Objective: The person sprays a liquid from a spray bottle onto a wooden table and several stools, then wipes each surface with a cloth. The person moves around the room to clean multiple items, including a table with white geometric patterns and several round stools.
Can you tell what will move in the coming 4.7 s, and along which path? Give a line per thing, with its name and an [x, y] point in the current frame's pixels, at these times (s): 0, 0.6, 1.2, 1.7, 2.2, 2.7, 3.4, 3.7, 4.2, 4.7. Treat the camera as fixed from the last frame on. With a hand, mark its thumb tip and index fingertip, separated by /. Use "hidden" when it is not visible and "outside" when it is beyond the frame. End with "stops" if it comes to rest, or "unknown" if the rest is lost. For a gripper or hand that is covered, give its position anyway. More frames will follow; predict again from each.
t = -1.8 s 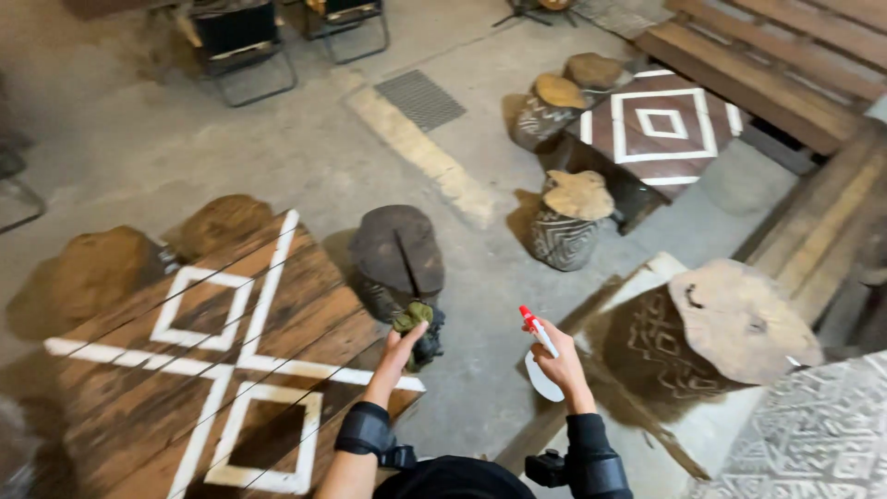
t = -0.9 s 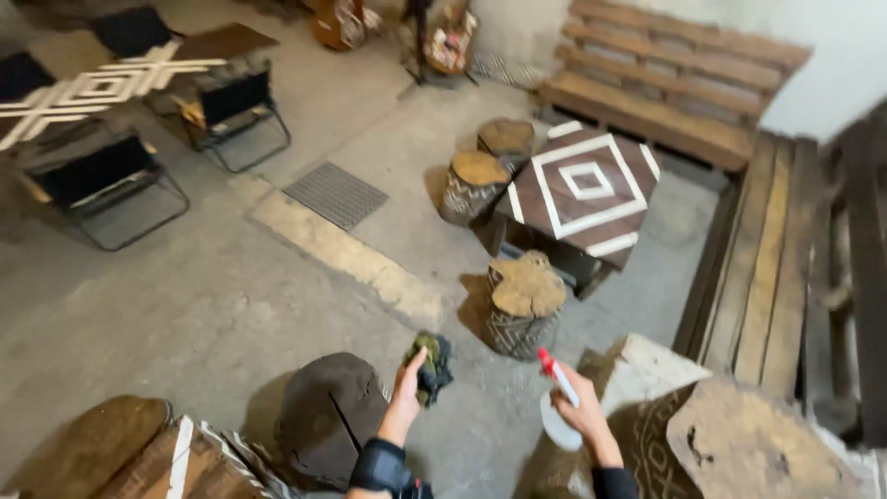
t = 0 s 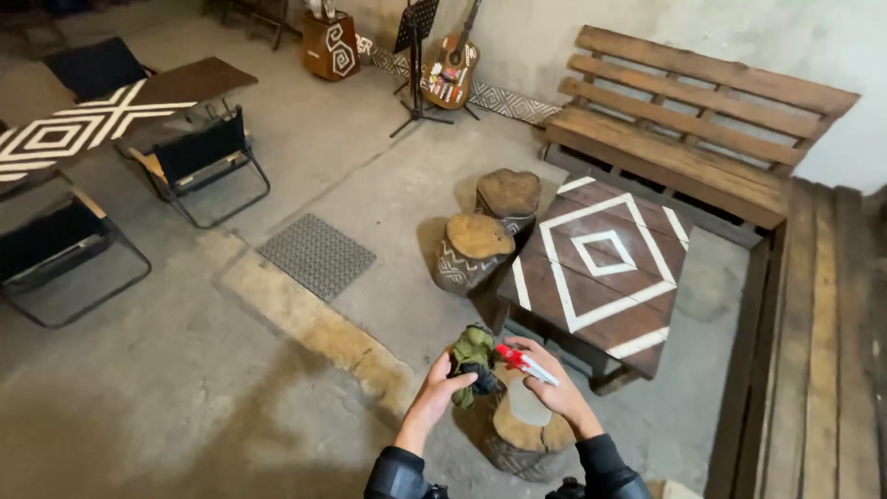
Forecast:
spray bottle with red nozzle: [528, 383] [512, 308] [472, 338] [330, 381] [265, 332] [240, 396] [219, 475] [263, 495] outside outside
green and black cloth: [474, 363] [507, 282] [496, 344] [330, 369] [235, 330] [125, 432] outside outside outside outside
left hand: [473, 376]/[472, 341] [496, 295]/[507, 280] [442, 357]/[481, 344] [307, 407]/[345, 409] [252, 357]/[291, 349] [217, 399]/[245, 412] [203, 479]/[223, 490] [254, 497]/outside outside outside
right hand: [529, 382]/[506, 352] [511, 308]/[500, 282] [470, 336]/[493, 327] [320, 348]/[343, 360] [231, 309]/[252, 325] [132, 413]/[133, 436] outside outside outside outside

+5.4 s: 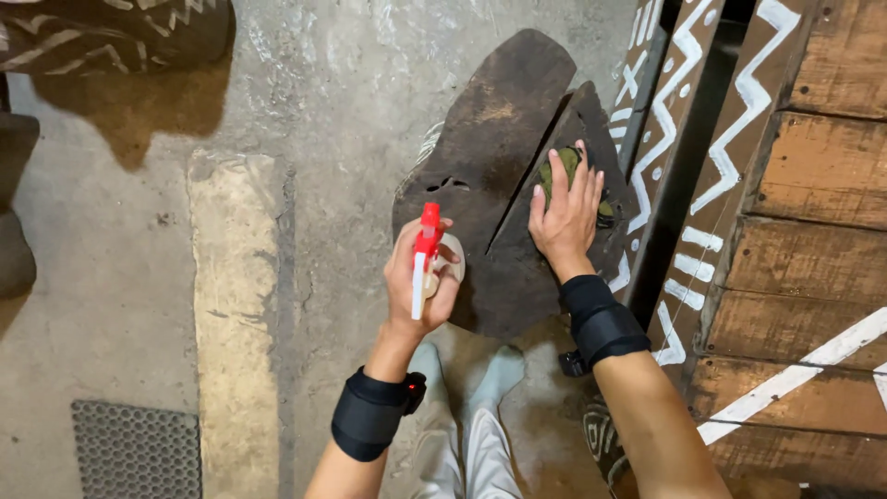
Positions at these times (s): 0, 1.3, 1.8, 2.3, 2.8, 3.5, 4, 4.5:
spray bottle with red nozzle: [432, 266] [452, 262] [430, 298] [419, 321] [406, 310] [397, 270] [390, 279] [387, 265]
green and black cloth: [571, 182] [545, 40] [523, 151] [529, 153] [526, 149] [540, 62] [474, 142] [464, 168]
left hand: [444, 267]/[440, 226] [483, 273]/[471, 222] [444, 311]/[444, 278] [436, 316]/[446, 284] [419, 313]/[421, 278] [403, 277]/[402, 243] [399, 279]/[401, 249] [395, 267]/[396, 237]
right hand: [538, 188]/[554, 149] [525, 50]/outside [499, 180]/[495, 141] [506, 188]/[503, 146] [499, 189]/[498, 145] [526, 89]/[517, 38] [483, 174]/[435, 149] [462, 194]/[430, 162]

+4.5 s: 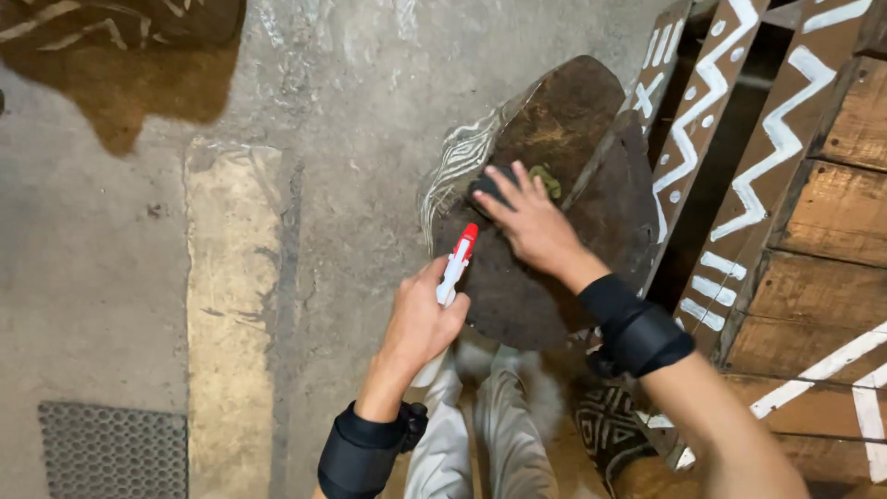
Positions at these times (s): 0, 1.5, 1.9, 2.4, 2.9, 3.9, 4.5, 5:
spray bottle with red nozzle: [446, 291] [425, 356] [412, 366] [438, 361] [537, 353] [559, 281] [534, 331] [484, 391]
green and black cloth: [510, 190] [520, 292] [493, 216] [599, 241] [611, 260] [634, 151] [624, 249] [515, 322]
left hand: [457, 295]/[453, 262] [433, 363]/[432, 338] [425, 367]/[419, 340] [447, 369]/[443, 341] [547, 364]/[547, 325] [566, 289]/[559, 253] [538, 340]/[535, 308] [484, 407]/[485, 373]
right hand: [505, 215]/[477, 183] [533, 312]/[503, 300] [460, 234]/[444, 202] [581, 259]/[565, 232] [602, 282]/[587, 244] [631, 177]/[642, 127] [607, 266]/[638, 231] [525, 342]/[515, 306]

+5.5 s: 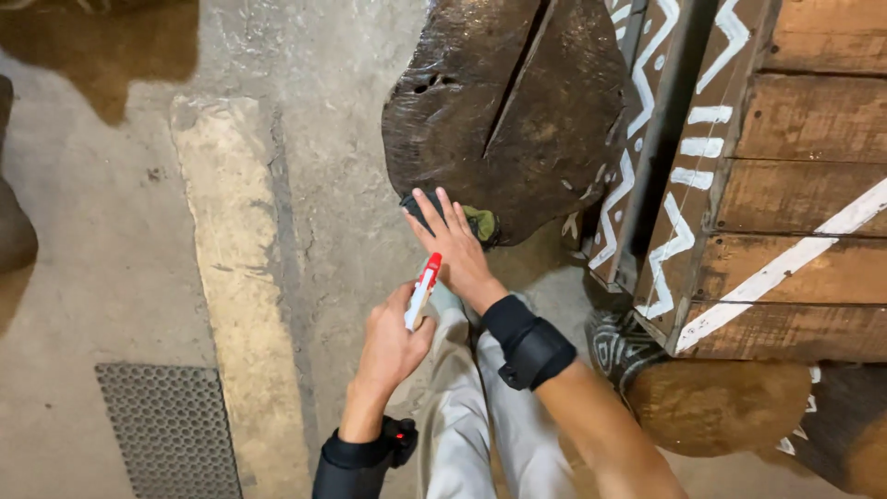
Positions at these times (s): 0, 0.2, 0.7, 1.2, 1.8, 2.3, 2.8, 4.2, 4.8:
spray bottle with red nozzle: [419, 305] [439, 298] [480, 251] [476, 207] [422, 175] [393, 109] [362, 176] [393, 211] [443, 201]
green and black cloth: [448, 218] [528, 197] [581, 166] [613, 101] [469, 74] [460, 32] outside [584, 70] [607, 128]
left hand: [426, 316]/[421, 283] [441, 311]/[439, 278] [483, 265]/[482, 228] [481, 217]/[479, 180] [430, 187]/[426, 154] [399, 118]/[395, 83] [373, 178]/[366, 147] [402, 213]/[397, 184] [448, 205]/[448, 176]
right hand: [428, 243]/[411, 206] [534, 216]/[516, 176] [573, 190]/[594, 143] [603, 134]/[627, 83] [483, 98]/[448, 62] [436, 59]/[407, 24] [457, 36]/outside [579, 110]/[572, 69] [588, 148]/[586, 118]

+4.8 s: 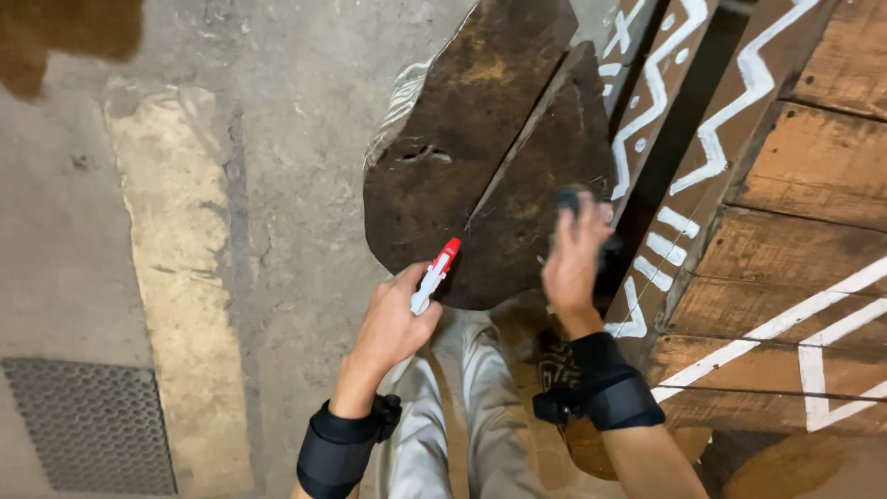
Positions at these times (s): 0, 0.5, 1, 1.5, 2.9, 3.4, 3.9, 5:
spray bottle with red nozzle: [424, 295] [459, 256] [441, 275] [406, 235] [345, 307] [403, 290] [436, 269] [367, 322]
green and black cloth: [583, 219] [597, 49] [546, 181] [492, 117] [476, 272] [486, 251] [561, 145] [474, 196]
left hand: [430, 304]/[431, 267] [466, 262]/[466, 220] [447, 286]/[446, 247] [413, 247]/[409, 204] [357, 312]/[352, 274] [409, 306]/[409, 263] [444, 281]/[446, 241] [371, 336]/[369, 297]
right hand: [563, 232]/[565, 206] [582, 80]/[601, 34] [531, 207]/[525, 172] [467, 139]/[435, 93] [475, 298]/[449, 275] [475, 268]/[459, 238] [533, 159]/[542, 115] [464, 222]/[445, 182]

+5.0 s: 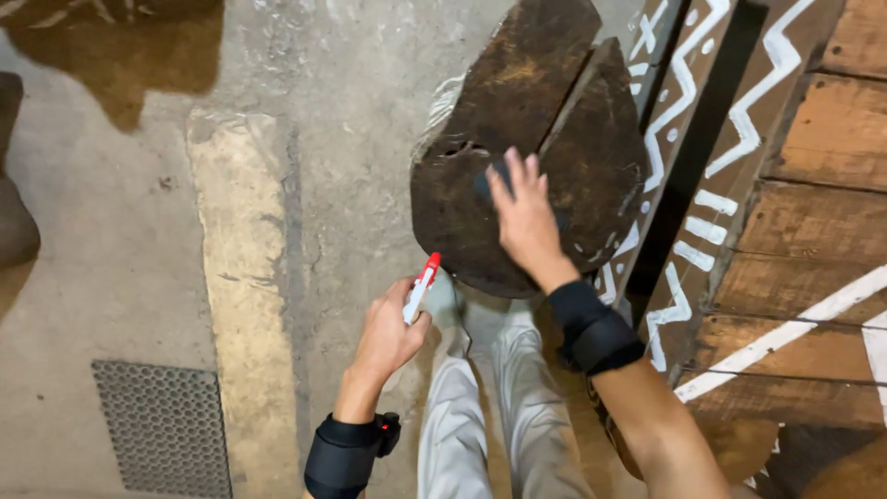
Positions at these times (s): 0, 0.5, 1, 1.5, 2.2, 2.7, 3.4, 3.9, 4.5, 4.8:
spray bottle with red nozzle: [417, 301] [398, 301] [411, 302] [448, 328] outside outside outside hidden hidden outside
green and black cloth: [513, 187] [534, 242] [514, 276] [485, 253] [677, 338] outside hidden hidden hidden hidden
left hand: [420, 313]/[418, 278] [407, 311]/[401, 279] [415, 317]/[411, 281] [453, 344]/[449, 310] outside outside unknown
right hand: [504, 213]/[486, 175] [530, 265]/[507, 243] [524, 303]/[496, 285] [475, 282]/[451, 260] [679, 336]/[673, 289] unknown

